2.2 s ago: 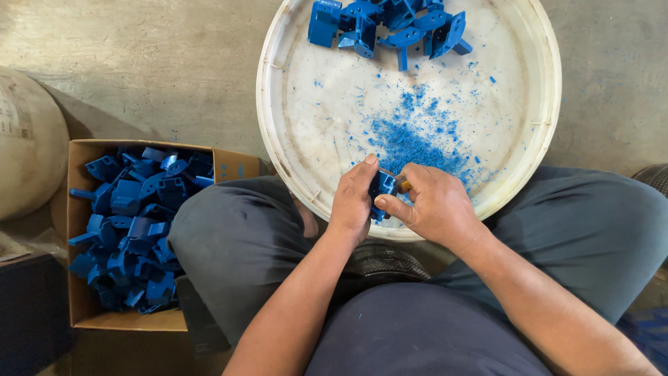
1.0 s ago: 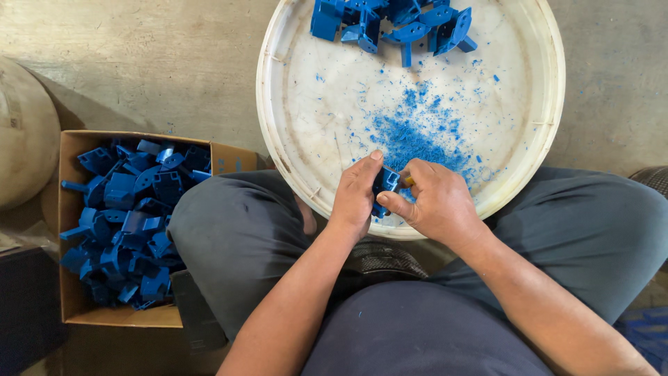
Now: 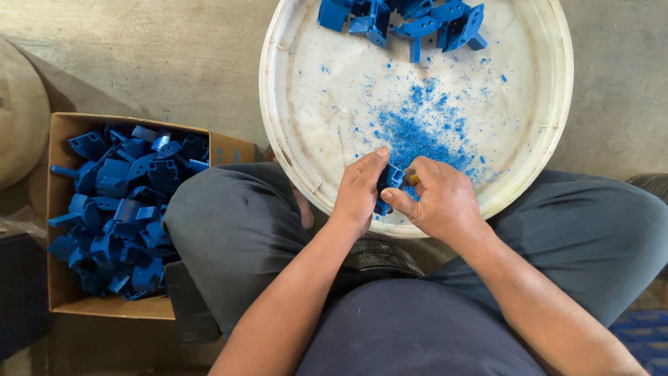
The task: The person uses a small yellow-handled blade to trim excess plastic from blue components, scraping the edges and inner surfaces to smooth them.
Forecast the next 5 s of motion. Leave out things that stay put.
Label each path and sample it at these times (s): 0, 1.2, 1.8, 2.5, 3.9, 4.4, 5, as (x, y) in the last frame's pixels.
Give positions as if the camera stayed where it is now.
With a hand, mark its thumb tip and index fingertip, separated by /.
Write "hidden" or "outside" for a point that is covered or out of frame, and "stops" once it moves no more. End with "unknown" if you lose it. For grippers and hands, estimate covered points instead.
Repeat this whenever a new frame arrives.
blue plastic component: (388, 186) (381, 180) (382, 177) (383, 174) (383, 165) (383, 163) (379, 177)
left hand: (381, 149)/(385, 173) (366, 146)/(376, 171) (370, 148)/(376, 174) (371, 148)/(374, 174) (375, 173)/(377, 163) (376, 171)/(375, 163) (374, 149)/(380, 163)
right hand: (376, 196)/(409, 181) (382, 197)/(409, 183) (380, 195)/(404, 176) (382, 191)/(409, 188) (378, 190)/(411, 193) (379, 186)/(407, 195) (379, 206)/(405, 177)

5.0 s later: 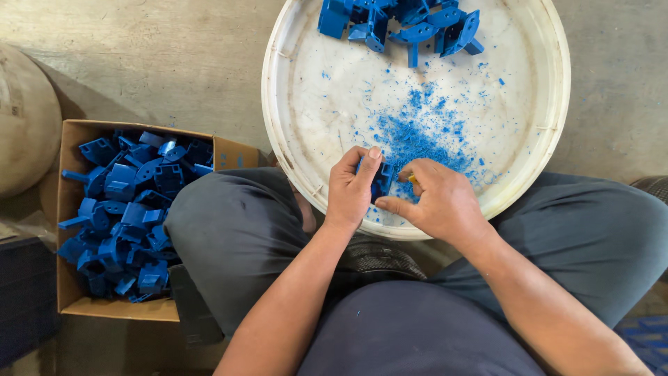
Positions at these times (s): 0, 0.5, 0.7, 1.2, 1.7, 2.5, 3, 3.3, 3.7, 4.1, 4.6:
small yellow-handled blade: (412, 180) (401, 180) (399, 180) (399, 182) (399, 183) (399, 184) (398, 185) (396, 185) (394, 188) (394, 192) (401, 195)
left hand: (375, 152)/(381, 165) (374, 154)/(379, 170) (375, 154)/(378, 172) (377, 153)/(379, 171) (378, 152)/(380, 171) (376, 150)/(376, 170) (375, 147)/(375, 170) (375, 148)/(376, 168) (373, 146)/(374, 165) (369, 141)/(369, 164) (352, 138)/(358, 140)
right hand: (379, 207)/(405, 179) (375, 214)/(401, 183) (373, 214)/(399, 183) (371, 217)/(398, 182) (372, 217)/(400, 184) (371, 211)/(399, 186) (370, 210)/(399, 187) (369, 209)/(401, 189) (369, 208)/(400, 193) (369, 208)/(397, 193) (375, 204)/(401, 203)

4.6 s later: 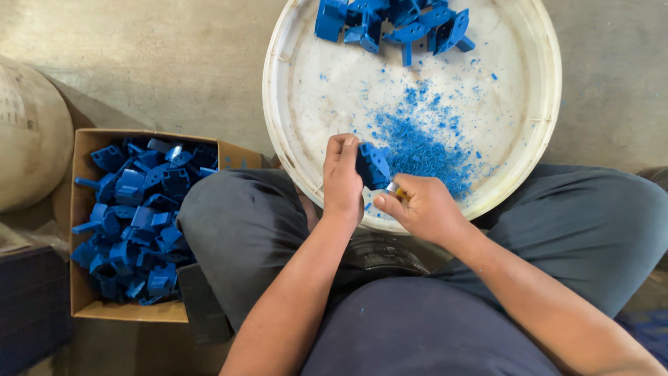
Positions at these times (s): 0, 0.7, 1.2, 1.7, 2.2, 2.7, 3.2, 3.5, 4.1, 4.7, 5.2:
blue plastic component: (373, 166) (375, 165) (373, 165) (384, 185) (381, 186) (371, 170) stops
small yellow-handled blade: (399, 192) (402, 179) (399, 186) (402, 165) (394, 173) (402, 178) (396, 177) stops
left hand: (350, 139)/(355, 140) (352, 146)/(357, 143) (351, 144)/(357, 142) (375, 150)/(379, 165) (375, 150)/(374, 165) (354, 137)/(360, 152) (355, 140)/(360, 156) stops
right hand: (373, 201)/(399, 200) (377, 187)/(405, 190) (380, 186)/(403, 196) (405, 162)/(413, 163) (395, 171)/(406, 172) (377, 199)/(391, 175) (372, 197)/(391, 177) (373, 196)/(393, 178) stops

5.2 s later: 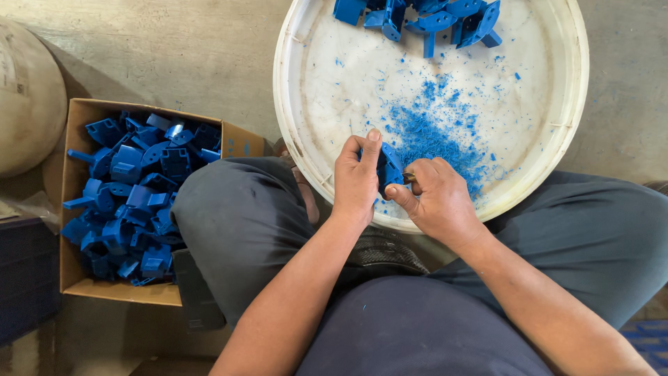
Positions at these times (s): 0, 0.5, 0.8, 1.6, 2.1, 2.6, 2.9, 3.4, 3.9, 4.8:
blue plastic component: (388, 170) (388, 172) (387, 173) (386, 174) (386, 176) (389, 179) (387, 180) (388, 178) (391, 174) (387, 185)
small yellow-handled blade: (410, 176) (407, 180) (411, 177) (409, 178) (407, 180) (407, 185) (414, 190) (406, 187) (424, 176) (404, 180)
left hand: (373, 133)/(376, 154) (379, 133)/(380, 154) (377, 133)/(379, 154) (378, 134)/(378, 155) (379, 135)/(378, 158) (389, 143)/(380, 163) (392, 142)/(383, 163) (388, 140)/(383, 159) (389, 143)/(395, 141) (396, 154)/(392, 149)
right hand: (384, 193)/(409, 180) (384, 193)/(408, 180) (381, 198)/(406, 178) (381, 199)/(404, 179) (380, 202)/(403, 180) (380, 207)/(404, 181) (383, 209)/(412, 197) (376, 208)/(408, 190) (400, 180)/(411, 176) (377, 218)/(404, 187)

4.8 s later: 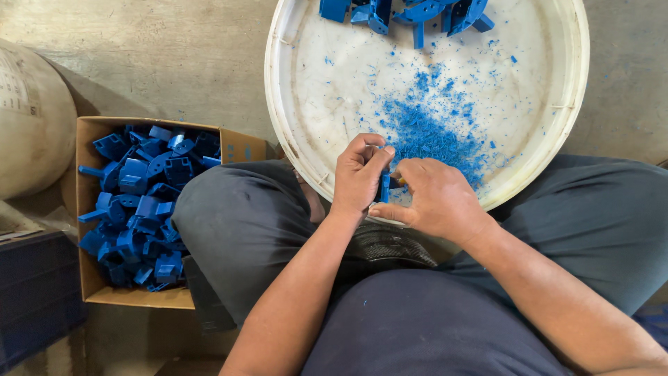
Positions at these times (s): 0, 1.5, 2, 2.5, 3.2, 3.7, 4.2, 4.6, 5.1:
small yellow-handled blade: (399, 175) (396, 183) (396, 182) (398, 186) (397, 187) (397, 190) (397, 190) (399, 194) (402, 194)
right hand: (374, 215)/(400, 183) (374, 210)/(400, 185) (373, 209)/(401, 190) (372, 208)/(401, 186) (372, 206)/(401, 189) (372, 208)/(405, 196) (372, 208)/(405, 196) (372, 208)/(404, 200) (376, 200)/(406, 198)

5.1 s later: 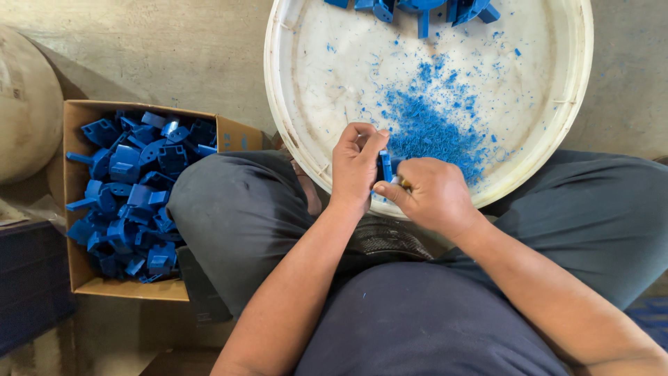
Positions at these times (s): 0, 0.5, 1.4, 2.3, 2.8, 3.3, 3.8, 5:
blue plastic component: (384, 166) (390, 161) (394, 161) (395, 149) (400, 161) (397, 156) (423, 161) (454, 160)
small yellow-handled blade: (403, 183) (425, 150) (417, 157) (411, 155) hidden hidden hidden (463, 172)
left hand: (384, 134)/(378, 133) (375, 126)/(387, 148) (381, 129)/(389, 146) (385, 127)/(386, 131) (395, 131)/(389, 151) (404, 130)/(398, 140) (426, 149)/(423, 148) (453, 174)/(457, 165)
right hand: (377, 189)/(407, 187) (395, 169)/(418, 151) (384, 190)/(417, 160) (381, 171)/(396, 154) (390, 150)/(399, 161) (406, 133)/(403, 129) (447, 165)/(440, 157) (439, 186)/(465, 184)

